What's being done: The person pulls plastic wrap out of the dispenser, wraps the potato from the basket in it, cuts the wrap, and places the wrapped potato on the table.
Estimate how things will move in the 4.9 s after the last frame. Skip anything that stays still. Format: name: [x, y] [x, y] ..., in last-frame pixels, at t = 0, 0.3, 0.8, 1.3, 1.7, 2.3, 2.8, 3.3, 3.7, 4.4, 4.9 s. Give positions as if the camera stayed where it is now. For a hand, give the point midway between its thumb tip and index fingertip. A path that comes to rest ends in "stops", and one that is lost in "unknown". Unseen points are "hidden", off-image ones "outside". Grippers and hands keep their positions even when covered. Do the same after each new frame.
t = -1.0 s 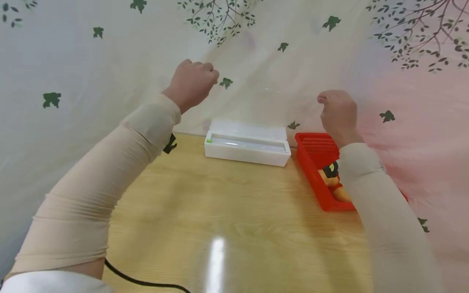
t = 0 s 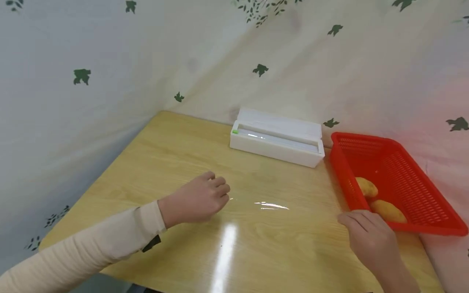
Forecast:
clear plastic wrap: [278, 177] [276, 183] [273, 183] stops
left hand: [218, 197] [217, 211] [220, 214] [219, 223] [217, 224] [216, 224] [220, 224] [226, 222] [253, 223] [243, 229] [254, 231]
right hand: [345, 218] [332, 231] [317, 237] [313, 241] [314, 243] [314, 246] [315, 218] [302, 208] [287, 229] [293, 238] [279, 235]

